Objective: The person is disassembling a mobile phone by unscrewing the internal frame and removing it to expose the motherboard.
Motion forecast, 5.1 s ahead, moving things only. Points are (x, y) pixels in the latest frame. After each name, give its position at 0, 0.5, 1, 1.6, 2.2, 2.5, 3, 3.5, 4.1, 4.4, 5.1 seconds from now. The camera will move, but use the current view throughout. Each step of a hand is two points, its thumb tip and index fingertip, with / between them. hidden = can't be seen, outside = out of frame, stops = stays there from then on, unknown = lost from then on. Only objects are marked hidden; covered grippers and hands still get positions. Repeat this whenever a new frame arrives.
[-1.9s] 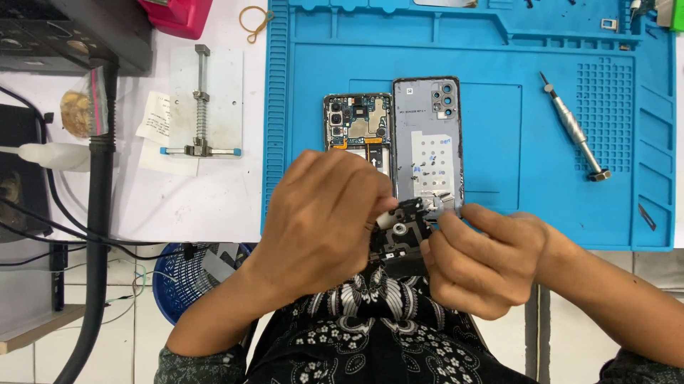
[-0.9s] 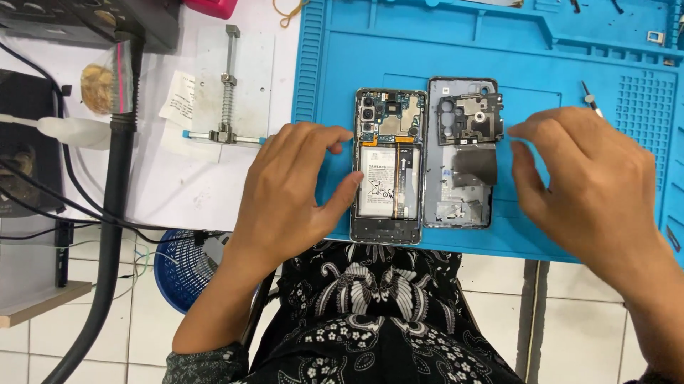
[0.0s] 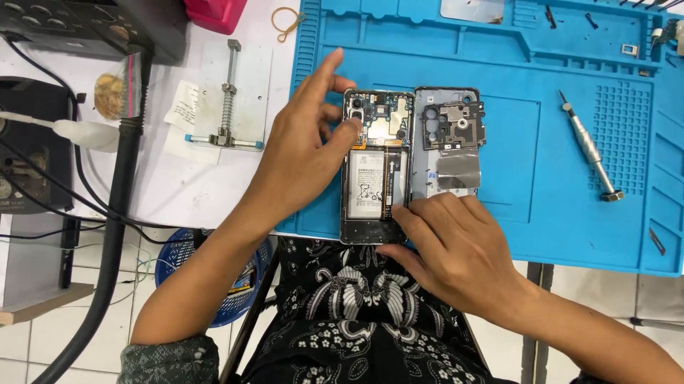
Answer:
opened smartphone with exposed motherboard: (376, 167) (386, 164) (382, 165) (395, 194) (385, 198) (394, 201) (408, 224) (406, 226) (408, 223) (404, 220) (396, 195)
SIM ejector pin with white head: hidden hidden hidden hidden hidden outside (659, 151) (613, 160) (557, 165) (549, 163) outside
left hand: (355, 120)/(338, 48) (388, 159)/(380, 117) (382, 171)/(367, 121) (402, 187)/(396, 140) (388, 193)/(378, 140) (397, 198)/(392, 145) (394, 235)/(391, 184) (397, 232)/(388, 191) (399, 228)/(394, 182) (398, 226)/(391, 180) (403, 190)/(390, 147)
right hand: (378, 246)/(397, 210) (380, 244)/(403, 214) (397, 234)/(407, 203) outside (667, 39)/(671, 21) outside (518, 175)/(536, 157) (497, 182)/(517, 164) (474, 188)/(511, 163) (471, 188)/(507, 163) outside

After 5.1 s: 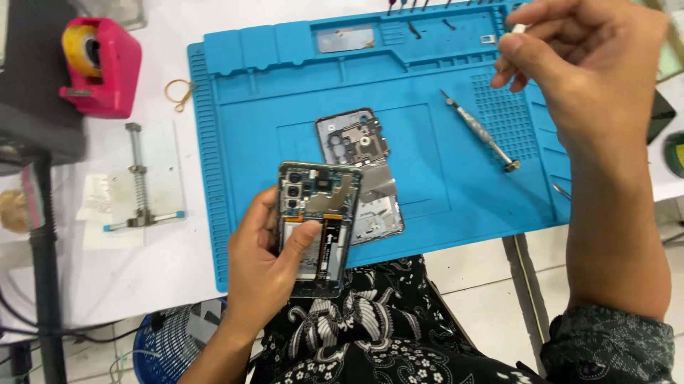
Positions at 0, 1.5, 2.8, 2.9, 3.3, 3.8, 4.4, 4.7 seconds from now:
opened smartphone with exposed motherboard: (314, 229) (303, 217) (307, 218) stops
SIM ejector pin with white head: (518, 29) (495, 41) stops
left hand: (315, 224)/(299, 186) (299, 222)/(277, 174) stops
right hand: (501, 28)/(509, 26) (332, 211)/(310, 199) (335, 205)/(330, 204) (351, 196)/(347, 196) (325, 211)/(307, 204) (310, 215)/(292, 203) (311, 211)/(294, 213) (354, 164)/(347, 158)

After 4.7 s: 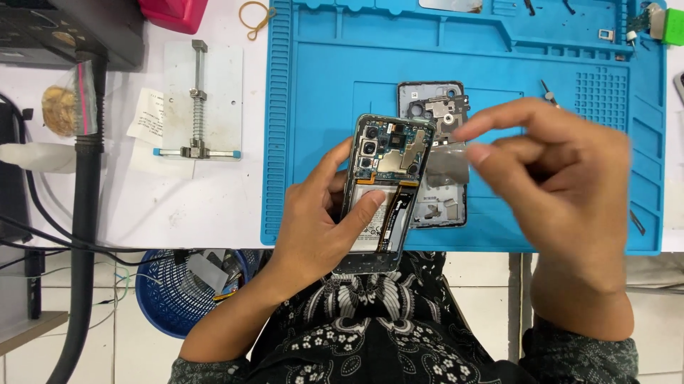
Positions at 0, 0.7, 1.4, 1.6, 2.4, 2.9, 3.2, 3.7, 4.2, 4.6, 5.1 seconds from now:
opened smartphone with exposed motherboard: (383, 192) (388, 203) (386, 205) (387, 206) (384, 203) (374, 188) (377, 189) (375, 192) (379, 198) stops
SIM card tray: hidden (443, 149) (445, 148) (445, 149) (470, 121) (445, 194) (438, 195) stops
left hand: (378, 197)/(353, 136) (383, 203)/(375, 145) (382, 202)/(374, 145) (386, 201)/(382, 147) (382, 199)/(368, 137) (373, 187)/(356, 131) (374, 189)/(358, 131) (375, 194)/(356, 137) (374, 201)/(362, 151) (371, 203)/(361, 151) (374, 207)/(365, 159)
right hand: (467, 143)/(458, 134) (452, 144)/(450, 154) (452, 135)/(432, 128) (444, 148)/(426, 138) (488, 96)/(461, 98) (461, 192)/(456, 196) (471, 197)/(471, 194) (438, 149)/(433, 156) (445, 154)/(446, 152) (449, 166)/(448, 161) (439, 156)/(443, 155)

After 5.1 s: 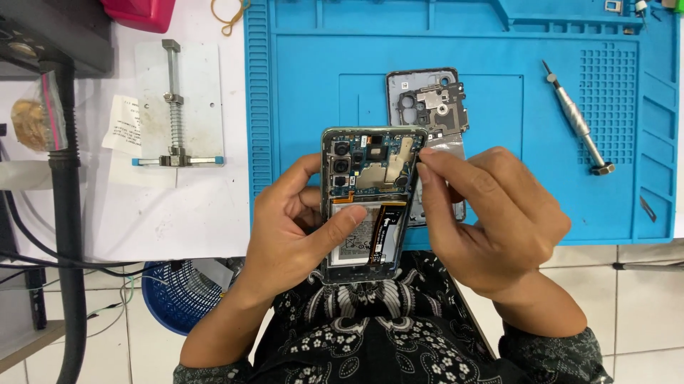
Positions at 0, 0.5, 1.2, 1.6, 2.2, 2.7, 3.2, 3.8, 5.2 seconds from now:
left hand: (362, 212)/(351, 160) (364, 207)/(352, 158) (363, 206)/(352, 154) (360, 206)/(351, 154) (360, 205)/(353, 155) (359, 204)/(354, 154) (362, 205)/(357, 155) (362, 206)/(355, 152) (361, 201)/(345, 146)
right hand: (429, 155)/(431, 155) (412, 148)/(413, 151) (407, 149)/(401, 156) (443, 150)/(433, 151) (403, 162)/(395, 160) (405, 163)/(397, 162) (401, 186)/(397, 166) (432, 172)/(398, 171) (584, 136)/(601, 137)

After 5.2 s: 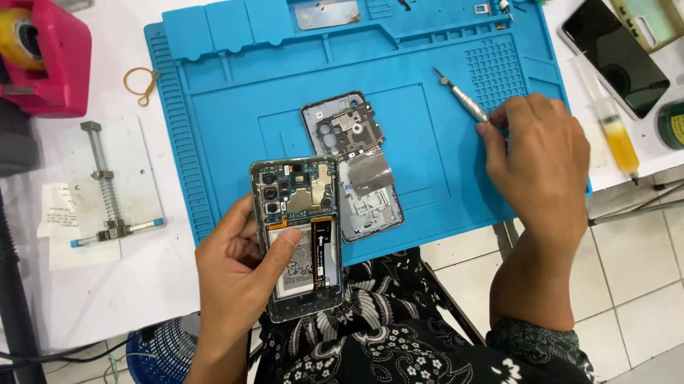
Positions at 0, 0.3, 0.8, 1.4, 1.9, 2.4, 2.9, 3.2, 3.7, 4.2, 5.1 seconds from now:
silver precision screwdriver: (478, 113) (485, 106) (324, 235) (296, 247) (294, 247) (277, 249) (277, 239) (280, 237) (279, 243) (273, 245) (275, 247)
left hand: (296, 232)/(272, 185) (300, 231)/(279, 188) (290, 234)/(278, 188) stops
right hand: (486, 125)/(501, 123) (496, 109)/(502, 107) (395, 243)/(366, 229) (378, 270)/(338, 249) (379, 268)/(337, 245) (343, 278)/(305, 237) (366, 247)/(315, 234) (373, 245)/(317, 233) (343, 250)/(330, 218) (359, 266)/(315, 231) (359, 269)/(317, 217)

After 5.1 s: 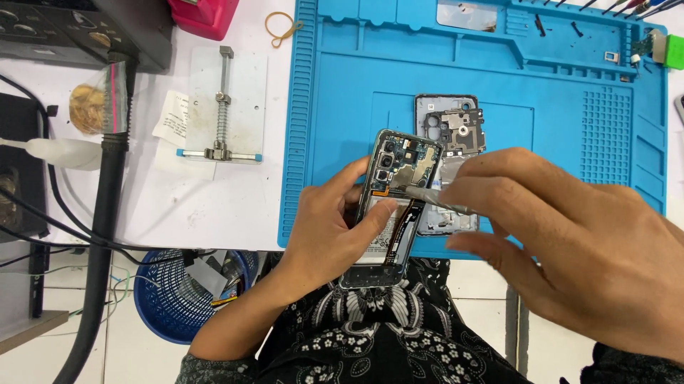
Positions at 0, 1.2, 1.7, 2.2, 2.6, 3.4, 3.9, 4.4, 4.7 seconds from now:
silver precision screwdriver: (438, 198) (545, 199) (514, 224) (524, 210) (531, 199) (547, 156) stops
right hand: (465, 252)/(446, 190) (551, 215)/(531, 171) (520, 238)/(479, 190) (511, 253)/(466, 195) (536, 224)/(530, 149) (505, 175)/(508, 166) (481, 196)/(477, 168) outside outside

